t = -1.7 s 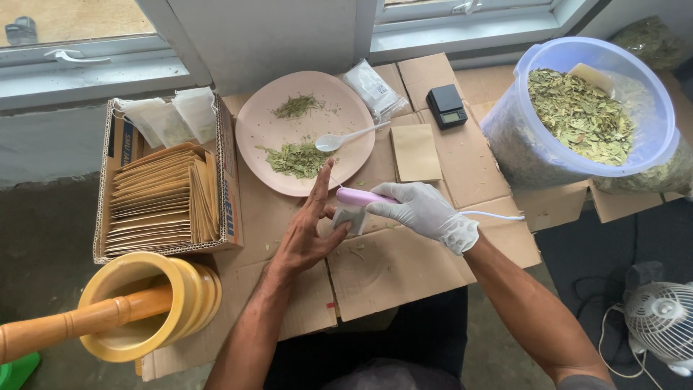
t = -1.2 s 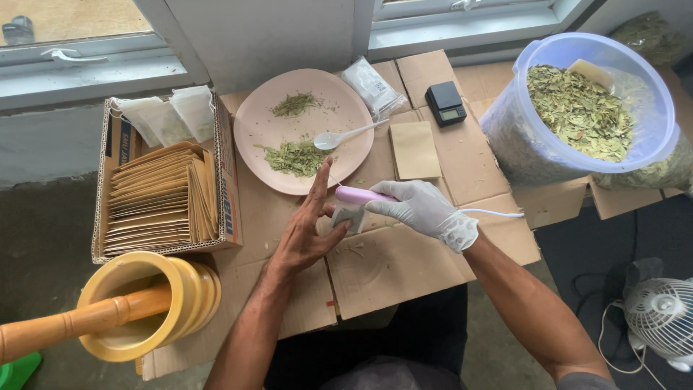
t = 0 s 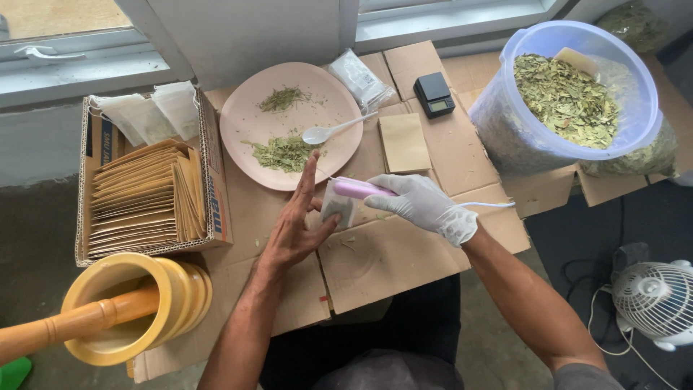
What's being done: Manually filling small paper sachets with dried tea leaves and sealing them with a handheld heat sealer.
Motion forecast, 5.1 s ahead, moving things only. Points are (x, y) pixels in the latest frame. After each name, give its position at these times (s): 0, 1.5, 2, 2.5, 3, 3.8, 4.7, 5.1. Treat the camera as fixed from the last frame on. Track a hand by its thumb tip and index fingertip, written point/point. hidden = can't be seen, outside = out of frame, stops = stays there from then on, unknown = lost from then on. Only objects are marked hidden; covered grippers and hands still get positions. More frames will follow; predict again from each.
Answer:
pink handheld heat sealer: (378, 193) (481, 159) stops
white filled tea bag: (338, 205) (331, 197) (330, 196) (329, 197) (330, 197) (332, 205) (345, 220) (346, 200)
brown paper sachet: (404, 143) (404, 143) (404, 143) (404, 142) (411, 134) (372, 194) (356, 206) (341, 226)
left hand: (337, 219)/(314, 158) (328, 212)/(298, 153) (326, 211)/(294, 154) (326, 211)/(295, 154) (328, 212)/(296, 154) (331, 221)/(297, 155) (340, 233)/(326, 166) (337, 232)/(314, 160)
right hand: (361, 203)/(363, 184) (451, 170)/(481, 140) (419, 175)/(415, 147) (416, 169)/(414, 161) (428, 148)/(422, 144) (384, 180)/(383, 170) (350, 211)/(354, 193) (358, 190)/(358, 181)

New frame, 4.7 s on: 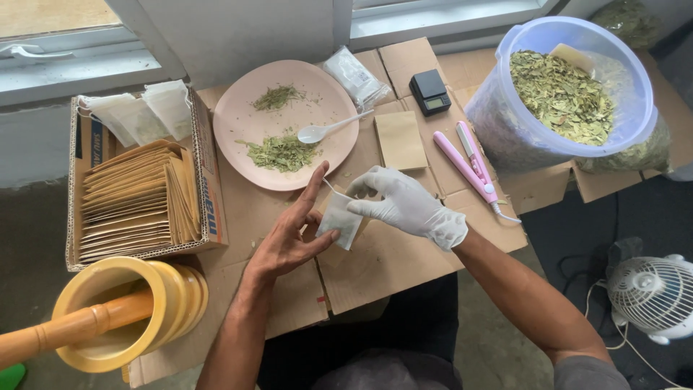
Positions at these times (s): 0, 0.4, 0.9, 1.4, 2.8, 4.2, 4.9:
white filled tea bag: (341, 220) (342, 199) (376, 189) (359, 229) hidden hidden (378, 189)
brown paper sachet: (352, 206) (338, 226) (329, 224) (328, 222) (340, 215) (351, 233) (330, 215)
left hand: (336, 232)/(321, 165) (333, 232)/(309, 160) (317, 217)/(274, 152) (323, 221)/(295, 157) (352, 238)/(342, 190) (359, 247)/(360, 192) (344, 221)/(297, 172)
right hand: (346, 210)/(350, 192) (354, 189)/(354, 180) (379, 183)/(368, 174) (342, 215)/(342, 210) (348, 208)/(351, 211) (358, 231)/(364, 216) (386, 192)/(378, 169)

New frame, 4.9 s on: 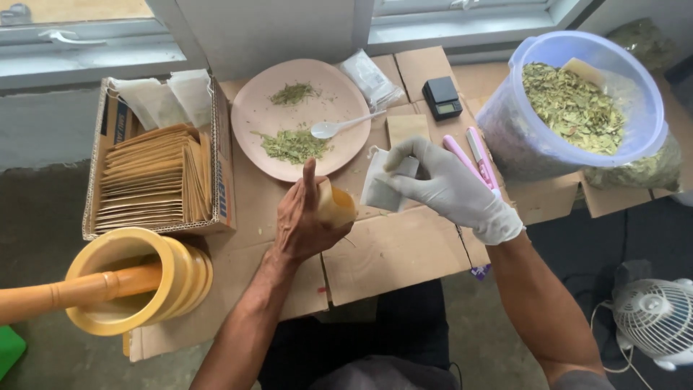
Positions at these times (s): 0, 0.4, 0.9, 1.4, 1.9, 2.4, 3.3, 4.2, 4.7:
white filled tea bag: (387, 181) (352, 175) (339, 167) (337, 175) (350, 177) (340, 183) hidden hidden hidden
brown paper sachet: (338, 207) (334, 205) (326, 199) (323, 195) (329, 197) (325, 196) (320, 188) stops
left hand: (351, 214)/(309, 160) (358, 215)/(308, 159) (355, 203)/(294, 154) (347, 199)/(290, 152) (351, 201)/(302, 157) (349, 203)/(304, 160) (333, 194)/(306, 159) (323, 195)/(305, 149) (331, 194)/(324, 156)
right hand: (395, 184)/(388, 161) (358, 177)/(352, 163) (338, 173)/(341, 120) (329, 181)/(333, 152) (340, 189)/(335, 155) (345, 195)/(346, 181) (328, 191)/(320, 179) (317, 199)/(317, 191) (330, 205)/(327, 190)

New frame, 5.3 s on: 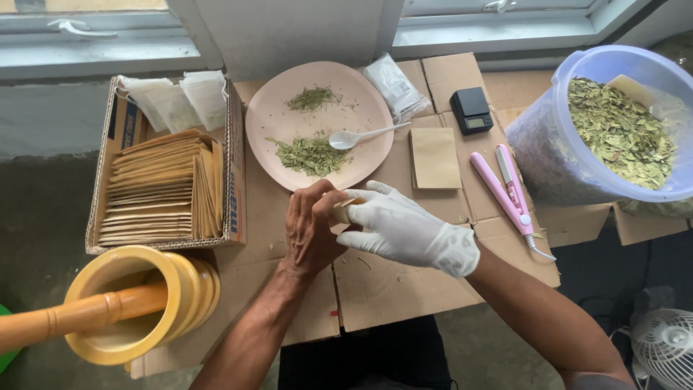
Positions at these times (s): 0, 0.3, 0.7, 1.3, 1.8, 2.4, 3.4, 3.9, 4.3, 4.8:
brown paper sachet: (342, 211) (337, 208) (340, 210) (367, 194) (371, 206) (369, 210) (352, 203) (347, 202) (336, 185) (361, 223)
left hand: (361, 214)/(343, 191) (355, 207)/(334, 186) (357, 214)/(341, 192) (324, 197)/(331, 184) (341, 208)/(346, 214) (339, 198)/(358, 210) (344, 206)/(326, 230) (337, 206)/(332, 229) (325, 190)/(332, 183) (355, 214)/(355, 199)
right hand: (333, 241)/(344, 229) (329, 233)/(342, 226) (325, 245)/(319, 232) (373, 222)/(354, 196) (375, 237)/(362, 208) (384, 234)/(373, 202) (374, 214)/(363, 204) (359, 210)/(350, 188) (378, 176)/(386, 146) (360, 205)/(368, 200)

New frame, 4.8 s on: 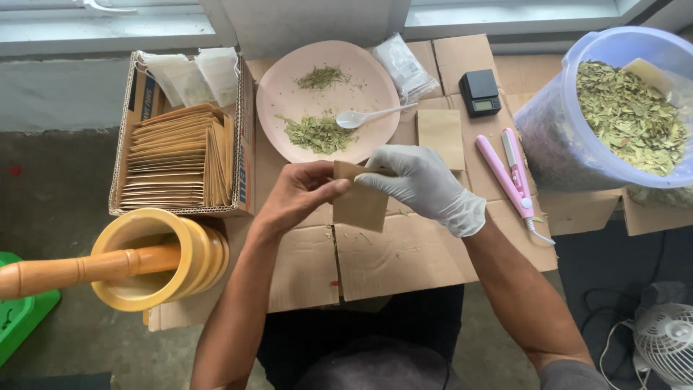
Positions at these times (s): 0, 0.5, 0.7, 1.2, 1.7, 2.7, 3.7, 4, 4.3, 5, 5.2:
pink handheld heat sealer: (507, 172) (507, 172) (507, 172) (507, 172) (507, 172) (505, 170) (408, 186) (408, 185) (408, 184) (401, 179) (402, 180)
brown paper sachet: (361, 196) (359, 195) (358, 203) (361, 201) (365, 193) (356, 178) (370, 194) stops
left hand: (355, 186)/(356, 174) (345, 168)/(351, 162) (350, 173)/(354, 157) (357, 172)/(354, 169) (359, 175)/(358, 154) (343, 169)/(345, 165) (363, 185)/(366, 183) (362, 185)/(366, 182) (361, 185)/(364, 182) (356, 182)/(360, 179) (354, 182)/(359, 180)
right hand: (360, 180)/(369, 176) (371, 170)/(371, 165) (363, 177)/(354, 166) (370, 181)/(362, 169) (377, 170)/(376, 173) (489, 182)/(522, 158) (393, 199)/(402, 170) (394, 195)/(399, 174) (396, 192)/(398, 175) (392, 177)/(388, 186) (394, 177)/(391, 190)

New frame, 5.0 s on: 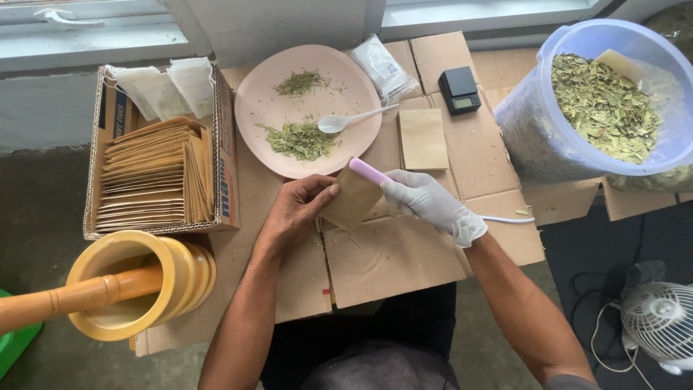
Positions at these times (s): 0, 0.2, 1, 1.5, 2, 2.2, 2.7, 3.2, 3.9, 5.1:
right hand: (377, 180)/(374, 188) (379, 180)/(377, 192) (386, 180)/(384, 197) (386, 182)/(385, 199) (377, 181)/(373, 193) (372, 186)/(373, 180) (370, 187)/(376, 171) (369, 185)/(374, 172) (371, 186)/(373, 177) (372, 181)/(370, 179)

